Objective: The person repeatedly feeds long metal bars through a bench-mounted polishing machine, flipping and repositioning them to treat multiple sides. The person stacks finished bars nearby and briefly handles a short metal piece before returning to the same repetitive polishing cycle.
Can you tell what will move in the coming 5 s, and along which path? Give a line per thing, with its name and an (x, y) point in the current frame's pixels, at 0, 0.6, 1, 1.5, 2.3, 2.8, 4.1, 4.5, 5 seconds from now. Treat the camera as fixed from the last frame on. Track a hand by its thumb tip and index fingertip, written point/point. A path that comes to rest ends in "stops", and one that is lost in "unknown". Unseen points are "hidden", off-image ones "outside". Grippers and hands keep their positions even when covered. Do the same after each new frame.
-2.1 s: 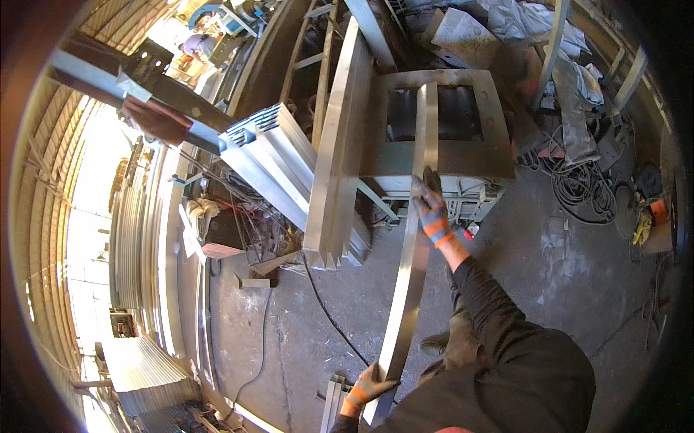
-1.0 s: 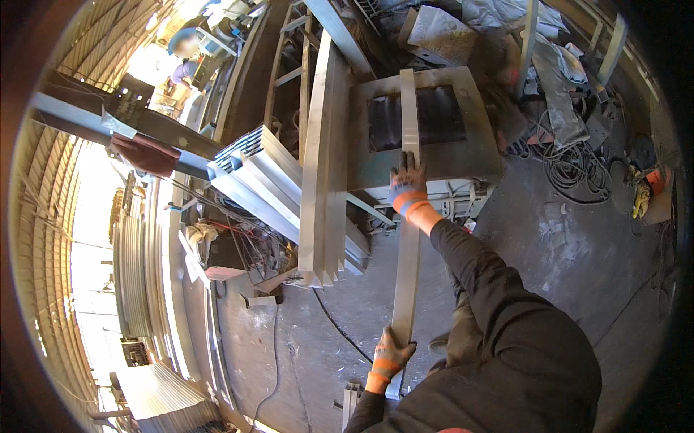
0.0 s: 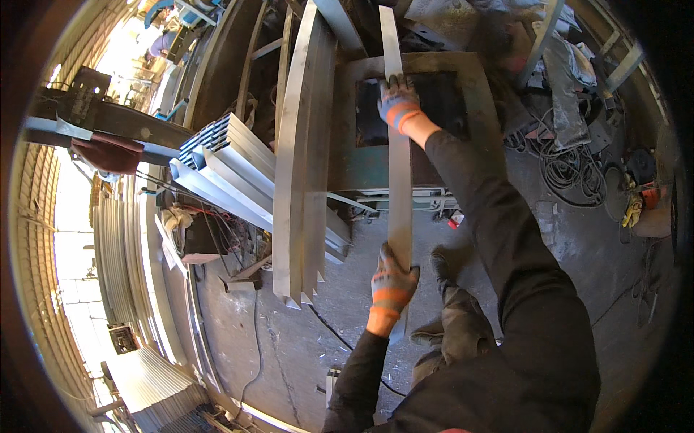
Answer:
rectangular metal tube: (400, 173) (400, 217) (389, 297) (405, 207) (410, 225) (388, 325) (223, 304) (225, 280) (240, 268)
rectangular metal tube: (228, 202) (228, 202) (228, 202) (228, 202) (228, 202) (228, 202) (228, 202) (228, 202) (231, 217)
left hand: (415, 269)/(382, 244) (404, 337)/(376, 313) (387, 408)/(362, 390) (413, 323)/(386, 302) (412, 350)/(386, 327) outside/(355, 419) (221, 321)/(218, 298) (209, 264)/(202, 235) (186, 207)/(182, 199)
right hand: (380, 98)/(385, 80) (390, 161)/(393, 138) (379, 281)/(383, 256) (396, 141)/(390, 124) (399, 175)/(405, 149) (385, 289)/(401, 262) (214, 337)/(195, 298) (202, 282)/(196, 256) (210, 276)/(212, 262)

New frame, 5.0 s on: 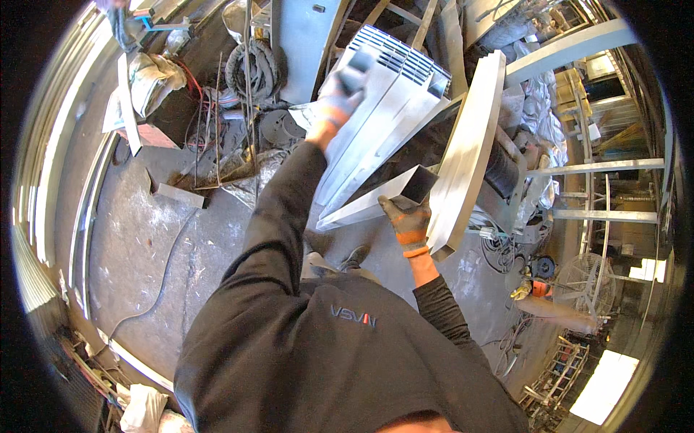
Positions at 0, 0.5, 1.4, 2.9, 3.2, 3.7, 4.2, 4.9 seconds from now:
rectangular metal tube: (380, 201) (364, 152) (390, 131) stops
rectangular metal tube: (334, 130) (222, 237) (269, 284) (463, 199) (472, 176) (452, 218) (432, 268) (470, 186)
left hand: (363, 93)/(345, 76) (221, 229)/(191, 218) (415, 322)/(383, 324) (453, 278)/(443, 278) (459, 250)/(464, 240) (440, 306)/(432, 305) (414, 369)/(402, 369) (485, 253)/(478, 234)
right hand: (382, 199)/(400, 187) (374, 113)/(395, 101) (334, 323)/(324, 289) (501, 173)/(506, 162) (506, 147)/(506, 138) (490, 194)/(495, 180) (474, 263)/(484, 249) (503, 147)/(505, 141)

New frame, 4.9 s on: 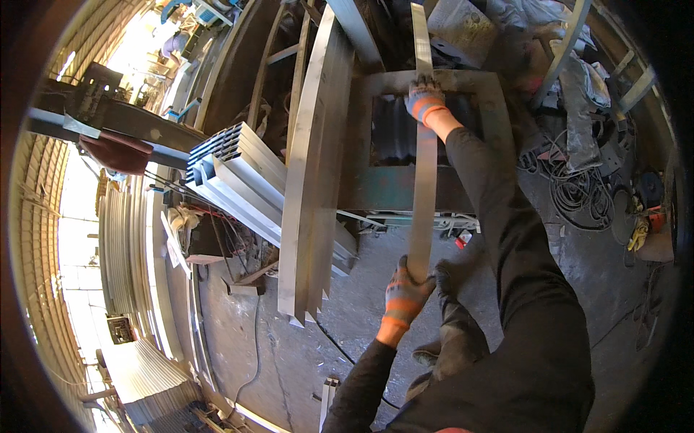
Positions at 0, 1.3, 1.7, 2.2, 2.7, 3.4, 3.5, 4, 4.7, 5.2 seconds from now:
rectangular metal tube: (426, 173) (412, 305) (422, 173) (429, 209) (407, 326) (425, 180) (425, 168) (420, 239) (363, 413) outside
left hand: (431, 281)/(403, 258) (389, 427)/(375, 405) (430, 287)/(401, 264) (427, 340)/(399, 317) outside/(369, 417) (432, 299)/(402, 274) (435, 274)/(406, 250) (411, 367)/(387, 343) outside unknown
right hand: (410, 95)/(413, 83) (411, 270)/(411, 248) (406, 100)/(404, 89) (418, 153)/(415, 132) (393, 317)/(391, 294) (406, 117)/(410, 103) (408, 101)/(412, 91) (407, 183)/(412, 161) (363, 373)/(358, 349) outside

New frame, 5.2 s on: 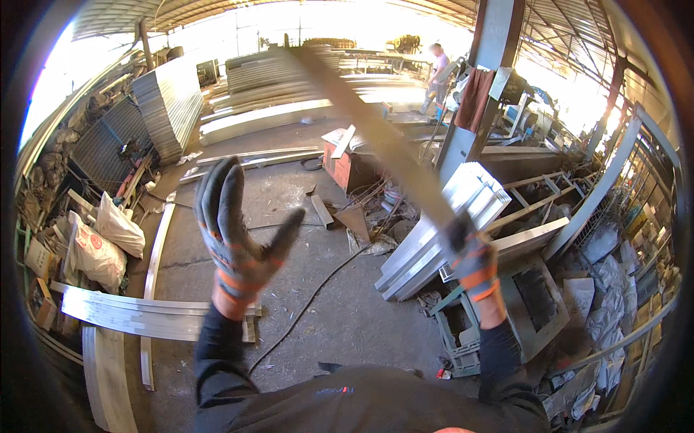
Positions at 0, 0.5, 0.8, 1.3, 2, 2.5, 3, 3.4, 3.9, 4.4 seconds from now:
rectangular metal tube: (401, 168) (475, 293) (493, 316) (520, 310) (487, 321) (477, 324) (523, 306) (523, 306) (470, 325) (501, 315)
left hand: (303, 226)/(277, 183) (375, 342)/(371, 315) (407, 351)/(397, 343) (481, 326)/(488, 321) (419, 339)/(411, 341) (382, 358)/(381, 346) (486, 335)/(486, 315) (480, 339)/(479, 319) (378, 363)/(383, 339) (430, 350)/(430, 327)
right hand: (447, 246)/(458, 221) (547, 265)/(537, 253) (516, 297)/(534, 301) (548, 287)/(552, 285) (510, 302)/(515, 299) (495, 313)/(503, 304) (541, 284)/(543, 286) (538, 292)/(543, 286) (489, 308)/(498, 301) (521, 302)/(530, 293)

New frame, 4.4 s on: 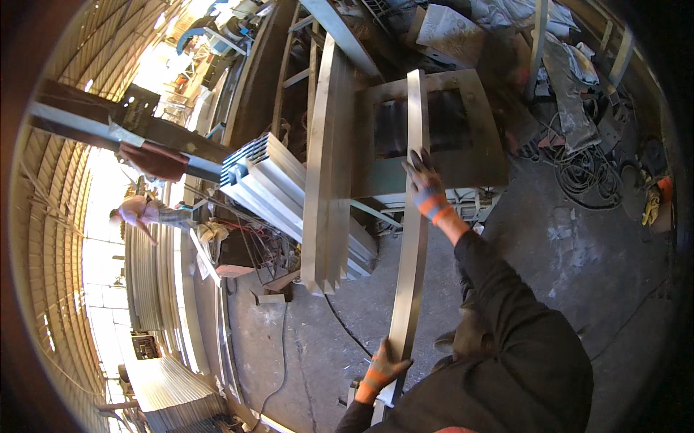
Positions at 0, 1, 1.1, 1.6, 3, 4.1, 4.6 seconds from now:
rectangular metal tube: (415, 233) (414, 260) (409, 285) (417, 256) (407, 308) (265, 350) (266, 326)
left hand: (410, 361)/(388, 337) (411, 381)/(386, 360) (401, 405)/(380, 384) (404, 390)/(382, 366) (390, 414)/(373, 395) (285, 401)/(251, 387) (271, 333)/(257, 328)
right hand: (413, 180)/(405, 161) (403, 216)/(402, 199) (399, 249)/(397, 229) (420, 215)/(411, 196) (398, 275)/(401, 253) (322, 391)/(318, 365) (291, 345)/(286, 323)

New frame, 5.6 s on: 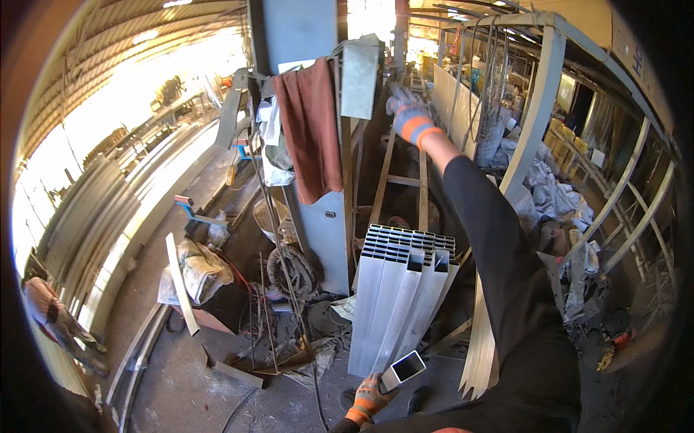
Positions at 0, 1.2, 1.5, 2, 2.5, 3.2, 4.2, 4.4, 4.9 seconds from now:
rectangular metal tube: (425, 309) (425, 309) (422, 320) (427, 318) (431, 315) (437, 325) (459, 333) (476, 309) (476, 309)
rectangular metal tube: (390, 379) (389, 307) (409, 311) stops
rectangular metal tube: (484, 325) (484, 325) (484, 325) (484, 325) (484, 325) (484, 325) (501, 295) (518, 296) (471, 262)
left hand: (398, 390)/(382, 375) (391, 305)/(372, 293) (410, 294)/(403, 268) (420, 292)/(423, 267) (422, 290)/(425, 263) (423, 289)/(430, 268) (468, 319)/(466, 292) (488, 316)/(481, 292) (455, 339)/(449, 303)
right hand: (398, 113)/(390, 101) (461, 350)/(468, 338) (438, 273)/(446, 268) (434, 266)/(436, 265) (440, 278)/(454, 265) (427, 297)/(442, 276) (490, 353)/(517, 336) (500, 355)/(527, 335) (481, 318)/(513, 288)

